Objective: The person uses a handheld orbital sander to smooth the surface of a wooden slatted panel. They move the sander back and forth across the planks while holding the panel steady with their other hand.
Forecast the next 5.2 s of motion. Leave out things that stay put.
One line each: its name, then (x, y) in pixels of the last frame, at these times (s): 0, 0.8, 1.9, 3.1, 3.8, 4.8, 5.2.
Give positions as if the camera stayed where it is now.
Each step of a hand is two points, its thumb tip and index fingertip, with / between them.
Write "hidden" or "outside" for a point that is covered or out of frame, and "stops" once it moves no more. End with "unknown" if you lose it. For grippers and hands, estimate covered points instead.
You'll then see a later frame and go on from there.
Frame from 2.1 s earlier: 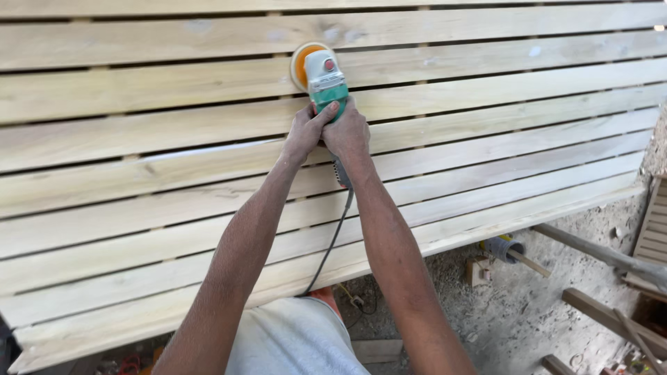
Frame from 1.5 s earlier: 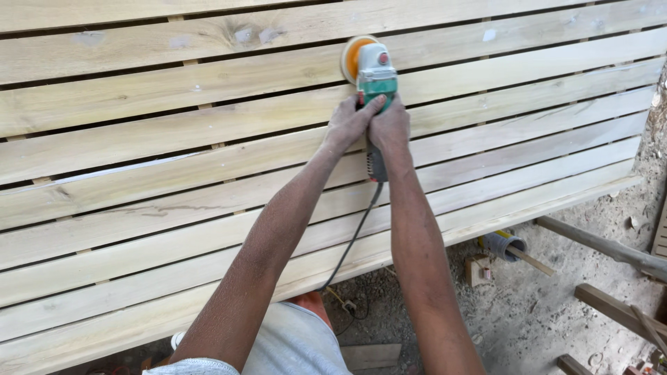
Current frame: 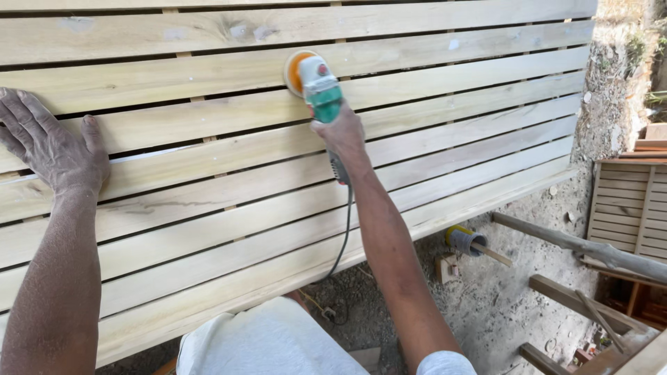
green and grey corded sander with orange disc: (325, 102) (294, 95) (503, 60) (486, 51) (450, 47) (514, 49) (561, 51)
left hand: (89, 110)/(19, 94) (235, 118)/(200, 79) (351, 117)/(312, 89) (351, 106)/(313, 76) (350, 109)/(314, 79) (364, 105)/(323, 73) (414, 86)/(379, 62)
right hand: (313, 122)/(331, 101) (284, 112)/(307, 91) (494, 72)/(502, 63) (474, 68)/(488, 48) (441, 68)/(450, 51) (502, 64)/(512, 50) (550, 67)/(556, 57)

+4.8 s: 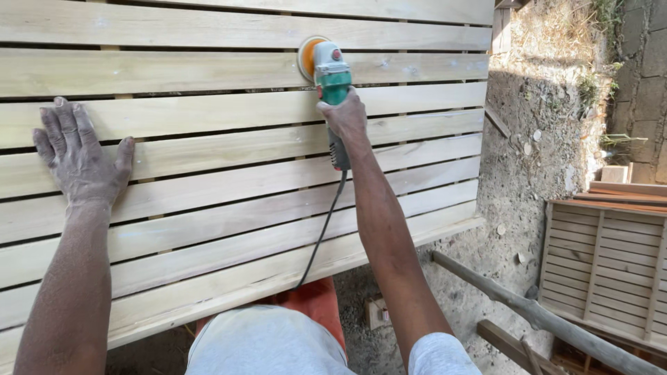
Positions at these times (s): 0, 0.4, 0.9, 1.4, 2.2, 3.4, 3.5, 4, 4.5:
green and grey corded sander with orange disc: (335, 90) (404, 94) (385, 104) (380, 113) (424, 111) (383, 104) (376, 106) (418, 98) (336, 90)
left hand: (131, 142)/(71, 106) (219, 123)/(159, 97) (356, 131)/(345, 134) (390, 114)/(380, 117) (434, 115)/(420, 120) (388, 108)/(376, 112) (383, 107)/(371, 110) (426, 103)/(411, 105) (332, 99)/(330, 104)
right hand: (320, 104)/(339, 90) (391, 109)/(404, 100) (373, 121)/(390, 110) (380, 120)/(387, 118) (424, 119)/(428, 121) (385, 116)/(390, 117) (378, 117)/(385, 116) (408, 103)/(417, 109) (326, 108)/(344, 99)

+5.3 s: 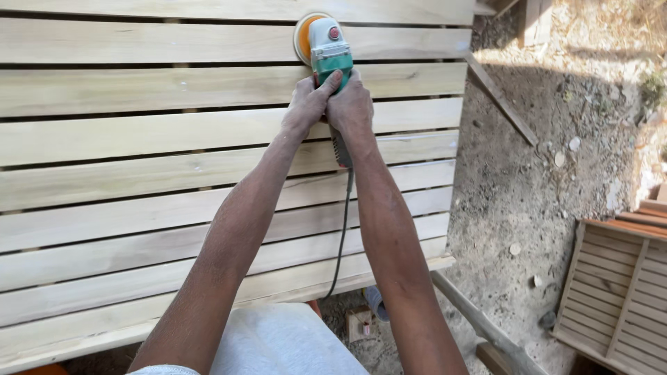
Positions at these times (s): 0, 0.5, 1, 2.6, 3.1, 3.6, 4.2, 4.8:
green and grey corded sander with orange disc: (333, 72) (438, 85) (464, 81) (262, 40) (435, 47) (472, 50) (489, 81) (473, 86)
left hand: (338, 75)/(335, 87) (447, 84)/(432, 94) (328, 83)/(305, 39) (54, 73)/outside unknown
right hand: (326, 80)/(342, 78) (426, 87)/(438, 93) (451, 89)/(465, 84) (247, 61)/(277, 38) (412, 58)/(429, 62) (453, 59)/(471, 63) (468, 95)/(482, 103) (454, 88)/(468, 91)

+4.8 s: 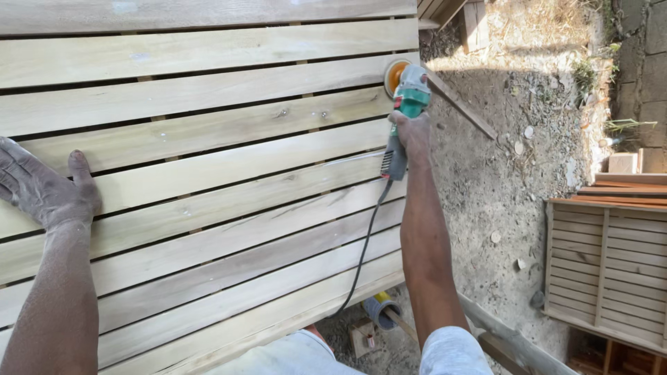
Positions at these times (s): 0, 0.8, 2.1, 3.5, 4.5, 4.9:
green and grey corded sander with orange disc: (411, 106) (405, 73) (20, 136) (113, 107) outside outside
left hand: (78, 156)/(0, 146) (75, 157)/(19, 167) (3, 148)/(44, 155) (79, 150)/(84, 143) outside outside
right hand: (395, 112)/(407, 110) (389, 81)/(404, 83) (6, 153)/(45, 135) (95, 127)/(125, 108) outside outside

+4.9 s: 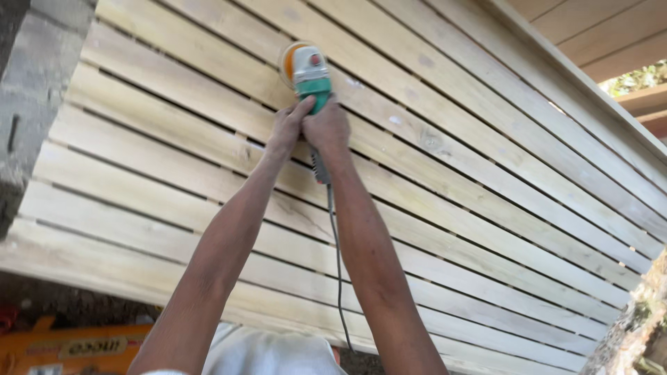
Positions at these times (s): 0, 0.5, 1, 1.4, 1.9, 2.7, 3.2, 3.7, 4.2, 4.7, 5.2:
green and grey corded sander with orange disc: (315, 96) (350, 128) (418, 165) (421, 152) (288, 80) (209, 32) (200, 31) (211, 58) (322, 125) (383, 164) (435, 195)
left hand: (311, 96)/(319, 102) (343, 135)/(346, 143) (418, 170)/(410, 177) (424, 157)/(408, 165) (290, 81)/(292, 90) (204, 33)/(219, 51) (200, 31)/(215, 49) (205, 62)/(221, 76) (320, 127)/(322, 136) (384, 166)/(378, 172) (439, 200)/(421, 204)
right hand: (305, 101)/(327, 97) (334, 136)/(355, 134) (408, 172)/(421, 167) (411, 156)/(421, 157) (271, 82)/(298, 86) (180, 39)/(213, 38) (179, 37)/(211, 35) (198, 71)/(226, 67) (304, 129)/(328, 129) (369, 169)/(387, 167) (421, 199)/(432, 198)

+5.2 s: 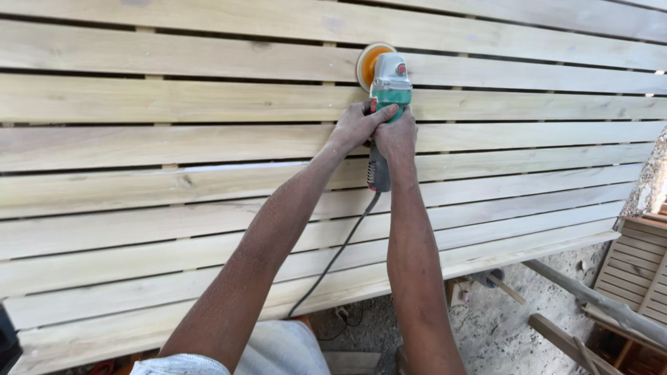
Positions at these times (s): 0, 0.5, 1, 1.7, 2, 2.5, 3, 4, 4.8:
green and grey corded sander with orange disc: (390, 104) (434, 107) (268, 64) (307, 36) outside outside outside outside outside
left hand: (393, 110)/(379, 119) (341, 108)/(342, 69) (124, 49)/(68, 5) outside outside outside outside outside outside
right hand: (374, 115)/(389, 107) (416, 114)/(427, 110) (251, 87)/(283, 68) (283, 49)/(301, 39) (129, 21)/outside outside outside (35, 3)/outside (103, 22)/outside

